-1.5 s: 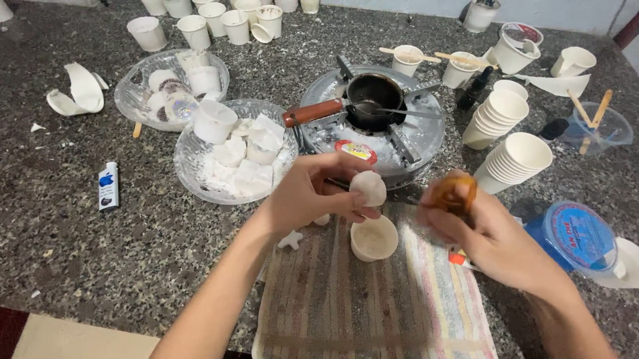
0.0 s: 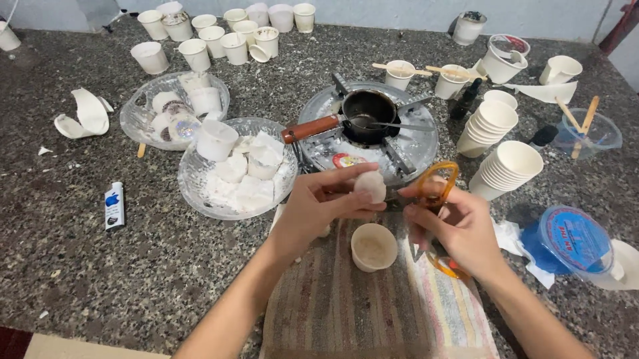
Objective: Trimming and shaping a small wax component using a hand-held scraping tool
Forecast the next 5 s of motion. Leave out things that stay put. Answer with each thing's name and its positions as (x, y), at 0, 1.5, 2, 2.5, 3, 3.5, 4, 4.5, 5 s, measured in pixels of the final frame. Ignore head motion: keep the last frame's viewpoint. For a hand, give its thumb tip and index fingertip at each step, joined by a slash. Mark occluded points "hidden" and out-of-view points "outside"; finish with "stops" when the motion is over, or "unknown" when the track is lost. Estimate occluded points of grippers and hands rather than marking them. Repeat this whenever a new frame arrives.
small round white wax piece: (370, 186) (386, 214) (384, 211) (384, 211) (378, 211) (359, 221) (370, 238) (372, 229) (382, 223)
orange-handled scissors: (433, 211) (456, 214) (455, 216) (450, 216) (446, 221) (425, 218) (411, 230) (425, 222) (462, 222)
left hand: (374, 199)/(377, 166) (375, 212)/(396, 204) (373, 209)/(392, 200) (373, 208)/(394, 200) (368, 210)/(386, 197) (362, 218)/(369, 217) (371, 238)/(381, 229) (370, 232)/(380, 219) (372, 221)/(388, 210)
right hand: (409, 213)/(406, 197) (425, 213)/(427, 191) (426, 214)/(429, 187) (427, 212)/(426, 187) (419, 218)/(425, 181) (410, 225)/(399, 203) (402, 244)/(386, 226) (419, 235)/(399, 215) (424, 219)/(422, 210)

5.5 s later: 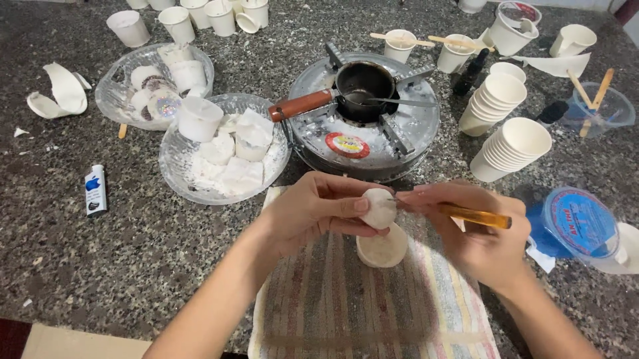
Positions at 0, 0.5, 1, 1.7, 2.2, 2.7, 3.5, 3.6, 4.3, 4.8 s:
orange-handled scissors: (457, 212) (452, 210) (452, 212) (455, 206) (447, 219) (446, 224) (448, 212) stops
left hand: (367, 206)/(387, 190) (365, 203)/(385, 187) (368, 203)/(384, 187) (366, 202)/(384, 184) (366, 201)/(382, 186) (364, 201)/(381, 183) (363, 197)/(378, 180) (363, 196)/(378, 179) (363, 195)/(371, 175) (359, 196)/(368, 180)
right hand: (420, 202)/(422, 195) (414, 205)/(417, 191) (415, 204)/(418, 195) (419, 203)/(425, 192) (417, 213)/(413, 200) (416, 217)/(411, 205) (417, 206)/(418, 207) (416, 208)/(416, 208) (414, 211)/(414, 211) (418, 213)/(414, 216)

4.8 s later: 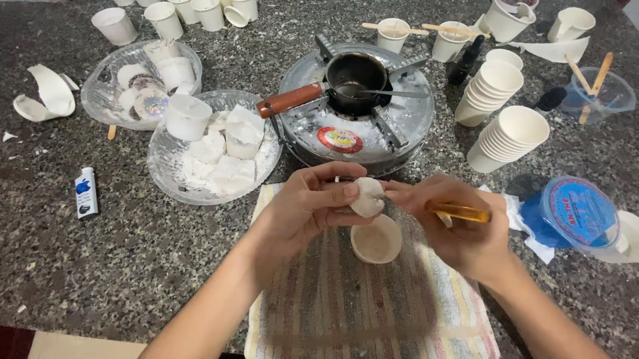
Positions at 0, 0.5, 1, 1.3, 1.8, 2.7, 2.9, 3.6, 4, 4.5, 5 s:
small round white wax piece: (367, 197) (370, 197) (370, 192) (372, 194) (371, 183) (369, 179) (375, 189) (379, 196) stops
orange-handled scissors: (444, 207) (450, 201) (450, 206) (455, 201) (461, 184) (456, 174) (467, 182) (467, 191) (464, 192) (457, 209) (458, 205)
left hand: (353, 191)/(362, 175) (354, 191)/(340, 177) (354, 190)/(333, 180) (355, 192)/(335, 180) (361, 194)/(335, 177) (361, 182)/(376, 170) (361, 185)/(383, 181) (364, 193)/(387, 190) (364, 194)/(387, 183) (369, 197)/(392, 180) (367, 192)/(391, 181)
right hand: (413, 207)/(409, 210) (411, 205)/(418, 213) (414, 208)/(423, 215) (419, 204)/(425, 210) (421, 191)/(436, 191) (414, 186)/(444, 172) (417, 193)/(449, 185) (419, 200)/(446, 191) (423, 204)/(444, 193) (417, 207)/(434, 206) (422, 206)/(435, 206)

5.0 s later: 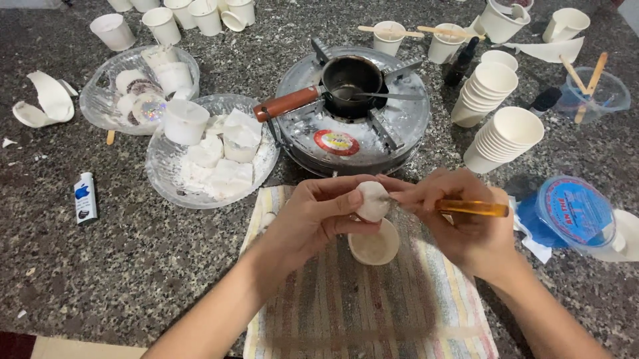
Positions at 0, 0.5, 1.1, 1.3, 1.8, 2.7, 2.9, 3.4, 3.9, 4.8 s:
small round white wax piece: (372, 201) (368, 198) (370, 200) (370, 200) (368, 201) (369, 194) (368, 193) (367, 192) stops
orange-handled scissors: (452, 206) (451, 203) (437, 221) (436, 222) (452, 203) (448, 186) (447, 185) (443, 192) (438, 204) (431, 211)
left hand: (363, 194)/(386, 183) (361, 192)/(389, 186) (361, 196)/(376, 182) (360, 195)/(377, 182) (361, 195)/(375, 183) (371, 207)/(374, 181) (367, 205)/(371, 179) (364, 201)/(370, 178) stops
right hand: (417, 208)/(430, 208) (411, 208)/(429, 207) (416, 215)/(417, 214) (414, 218)/(413, 214) (413, 202)/(428, 205) (403, 198)/(429, 189) (403, 197)/(429, 190) (400, 199)/(425, 198) (400, 208)/(415, 205) (400, 210)/(413, 214)

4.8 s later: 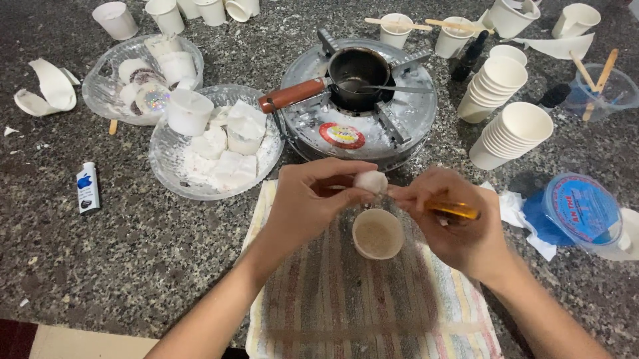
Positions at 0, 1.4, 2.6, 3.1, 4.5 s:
small round white wax piece: (370, 182) (368, 182) (367, 201) (367, 200) (373, 191)
orange-handled scissors: (439, 206) (431, 224) (428, 223) (435, 221) (460, 180)
left hand: (372, 194)/(375, 174) (370, 193)/(370, 165) (370, 195)/(377, 185) (367, 194)/(375, 185) (376, 209)/(376, 181)
right hand: (407, 206)/(421, 209) (399, 217)/(409, 223) (408, 216)/(415, 222) (412, 211)/(417, 220) (408, 191)/(440, 185)

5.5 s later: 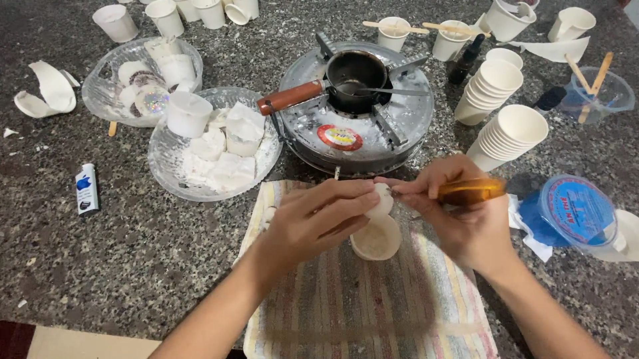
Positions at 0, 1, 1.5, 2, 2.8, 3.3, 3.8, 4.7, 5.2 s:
small round white wax piece: (380, 200) (375, 196) (373, 193) (377, 199) (379, 204) (375, 192) (375, 194) (372, 192) (373, 187)
orange-handled scissors: (452, 193) (447, 192) (444, 182) (444, 187) (442, 187) (452, 183) (452, 186) (445, 184) (446, 194)
left hand: (370, 216)/(374, 200) (362, 213)/(368, 195) (362, 208)/(366, 191) (367, 211)/(369, 198) (374, 211)/(374, 201) (372, 202)/(364, 185) (366, 198)/(373, 182) (365, 197)/(377, 183) (366, 195)/(373, 175)
right hand: (409, 201)/(436, 195) (405, 198)/(426, 193) (397, 192)/(393, 196) (403, 197)/(398, 197) (406, 199)/(399, 204) (414, 190)/(414, 202) (416, 194)/(410, 193) (407, 195)/(403, 192) (406, 191)/(411, 200)

